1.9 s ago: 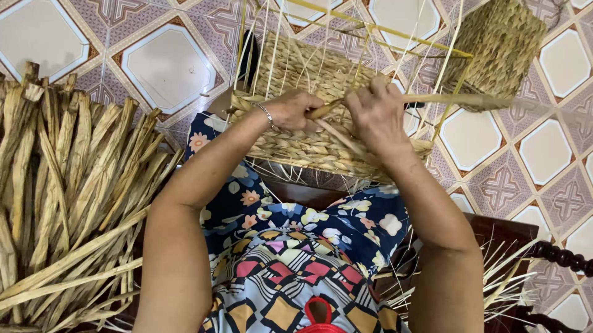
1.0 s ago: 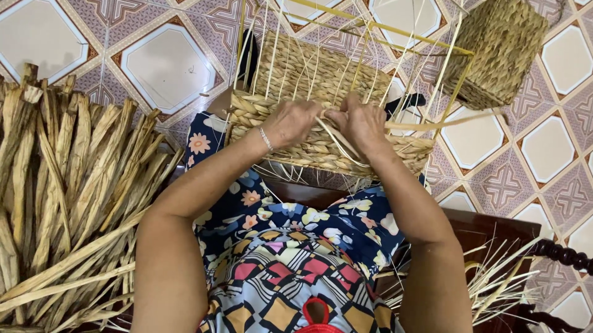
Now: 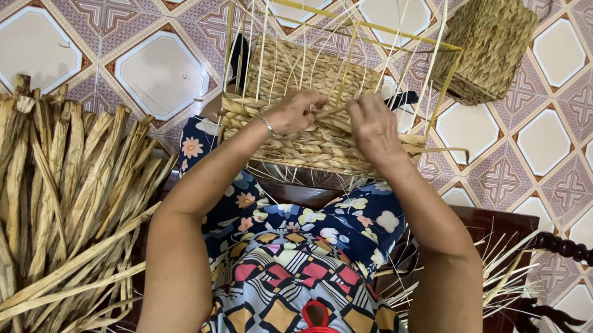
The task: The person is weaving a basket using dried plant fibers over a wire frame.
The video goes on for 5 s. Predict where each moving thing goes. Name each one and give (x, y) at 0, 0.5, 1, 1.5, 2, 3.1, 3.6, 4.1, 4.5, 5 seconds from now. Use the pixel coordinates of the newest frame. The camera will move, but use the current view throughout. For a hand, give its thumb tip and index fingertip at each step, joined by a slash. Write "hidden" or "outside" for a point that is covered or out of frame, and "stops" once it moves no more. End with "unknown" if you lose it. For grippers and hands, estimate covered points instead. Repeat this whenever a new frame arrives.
partly woven wire-frame basket: (326, 104) (324, 105) (323, 102) (306, 103) (313, 108) (310, 110) (319, 105) stops
dried fiber strand: (398, 146) (366, 145) (354, 148) hidden hidden hidden hidden hidden hidden hidden
dried fiber strand: hidden hidden hidden hidden hidden (415, 137) (396, 144) (404, 141) (395, 152) (412, 80)
left hand: (320, 118)/(324, 112) (328, 104)/(324, 108) (316, 110)/(319, 102) (310, 105)/(322, 82) (155, 113)/(157, 107) (306, 114)/(303, 105) (301, 112)/(302, 116) (305, 124)/(306, 121) (304, 107)/(311, 78) (311, 123)/(327, 97)
right hand: (357, 108)/(353, 105) (354, 114)/(359, 118) (336, 118)/(349, 119) (326, 124)/(325, 117) (332, 118)/(332, 116) (528, 78)/(526, 59) (346, 116)/(348, 118) (319, 117)/(330, 114) (327, 135)/(334, 125) (356, 87)/(370, 78)

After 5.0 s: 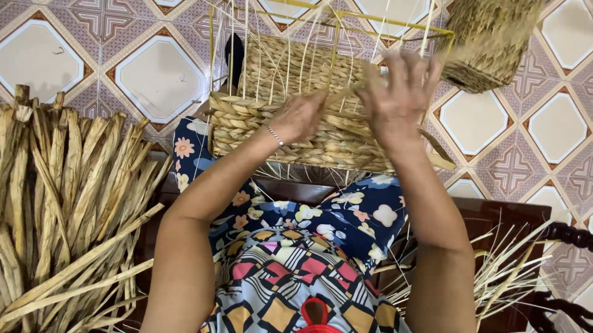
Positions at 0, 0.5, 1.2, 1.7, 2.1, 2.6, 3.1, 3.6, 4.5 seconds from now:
dried fiber strand: (408, 69) (334, 47) (342, 73) (327, 54) (351, 89) (405, 136) (427, 141) (407, 139) (386, 173)
left hand: (311, 120)/(326, 93) (315, 110)/(316, 113) (325, 105)/(318, 110) (324, 109)/(314, 115) (328, 104)/(319, 102) (319, 104)/(314, 115) (322, 103)/(323, 100) (328, 113)/(330, 114) (349, 137)/(344, 107)
right hand: (351, 81)/(365, 71) (332, 87)/(329, 73) (357, 107)/(350, 111) (332, 82)/(340, 79) (350, 105)/(351, 108) (422, 126)/(411, 131) (422, 145)/(415, 149) (346, 154)/(354, 146) (377, 108)/(420, 109)

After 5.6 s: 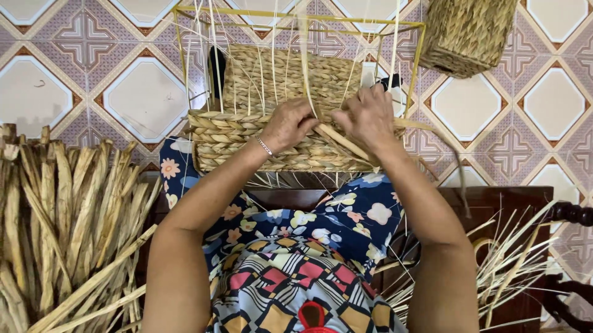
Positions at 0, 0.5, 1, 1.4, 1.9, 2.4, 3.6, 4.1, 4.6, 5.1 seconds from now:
partly woven wire-frame basket: (296, 104) (291, 103) (290, 102) (292, 101) (295, 103) (293, 105) (288, 101) stops
dried fiber strand: (357, 151) (355, 154) (359, 155) (374, 157) (414, 111) (431, 105) (397, 143) (400, 143) (368, 182) (371, 178)
left hand: (320, 123)/(319, 118) (318, 115)/(318, 112) (322, 108)/(311, 96) (328, 109)/(326, 107) (324, 139)/(335, 125) (335, 124)/(338, 107) (325, 105)/(322, 91) (337, 115)/(333, 119) (347, 128)/(333, 126) (335, 125)/(336, 117)
right hand: (333, 117)/(345, 110) (331, 124)/(345, 123) (339, 125)/(343, 128) (332, 149)/(336, 114) (352, 113)/(351, 109) (353, 115)/(360, 117) (348, 141)/(361, 128) (367, 139)/(374, 134) (366, 107)/(383, 101) (349, 121)/(364, 111)

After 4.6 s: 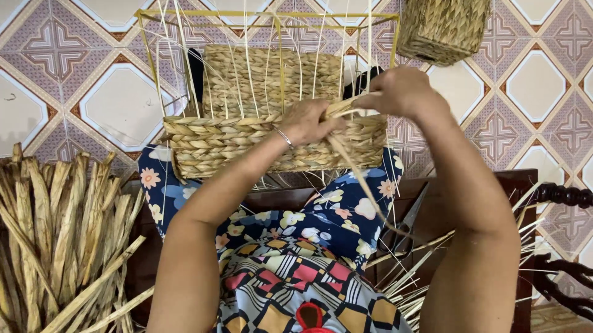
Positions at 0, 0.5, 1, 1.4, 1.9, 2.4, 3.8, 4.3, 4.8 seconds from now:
partly woven wire-frame basket: (273, 104) (276, 104) (276, 103) (274, 105) (276, 107) (274, 108) (268, 107) (269, 110) (267, 117)
dried fiber strand: (361, 180) (364, 177) (364, 173) (375, 147) (404, 150) (424, 103) (366, 132) hidden hidden
left hand: (339, 127)/(324, 125) (326, 125)/(327, 116) (322, 108)/(319, 89) (324, 109)/(319, 94) (335, 101)/(334, 94) (345, 143)/(336, 129) (329, 118)/(326, 99) (340, 115)/(331, 89) (171, 173)/(166, 170)
right hand: (356, 105)/(374, 98) (340, 120)/(355, 110) (342, 127)/(353, 121) (348, 140)/(352, 132) (360, 124)/(360, 122) (351, 113)/(358, 114) (360, 127)/(369, 135) (365, 123)/(374, 132) (374, 117)/(388, 123)

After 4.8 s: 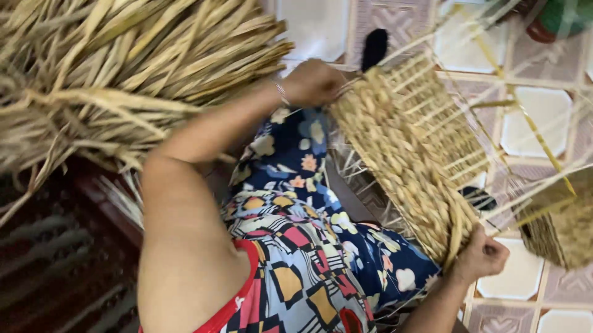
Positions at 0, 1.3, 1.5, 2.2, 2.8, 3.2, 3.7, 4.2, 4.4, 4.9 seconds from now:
partly woven wire-frame basket: (431, 143) (437, 123) (436, 124) (465, 136) (447, 131) (453, 132) (437, 122) (443, 122) (435, 121) (440, 121)
long dried fiber strand: hidden (497, 287) outside (543, 284) (526, 280) (521, 300) (471, 273) (473, 254) (461, 253) (461, 275)
left hand: (331, 99)/(330, 93) (485, 181)/(477, 173) (460, 177)/(457, 165) (474, 198)/(474, 191) (464, 174)/(469, 176) (461, 205)/(473, 204) (476, 194)/(465, 188) (468, 188)/(478, 185) (470, 187)/(470, 179) (470, 180)/(474, 182)
right hand: (480, 226)/(484, 241) (561, 245)/(560, 243) outside (476, 195)/(485, 205) (470, 229)/(483, 228) (509, 220)/(529, 233) (515, 224)/(519, 245) (479, 199)/(493, 208) (474, 206)/(471, 216) (468, 239)/(468, 236)

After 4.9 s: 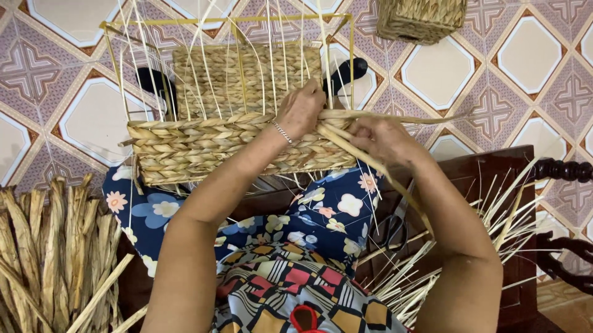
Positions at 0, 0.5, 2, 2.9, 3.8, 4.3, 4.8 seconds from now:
long dried fiber strand: (380, 168) (399, 102) (299, 53) (312, 46) stops
left hand: (314, 103)/(316, 102) (320, 107)/(317, 106) (332, 114)/(333, 107) (333, 117)/(334, 109) (330, 109)/(327, 94) (337, 113)/(334, 112) (335, 108)/(332, 94)
right hand: (353, 143)/(354, 138) (333, 87)/(339, 86) (360, 137)/(368, 131) (347, 113)/(356, 106) (360, 147)/(363, 136) (369, 90)/(376, 90) (362, 102)/(366, 104)

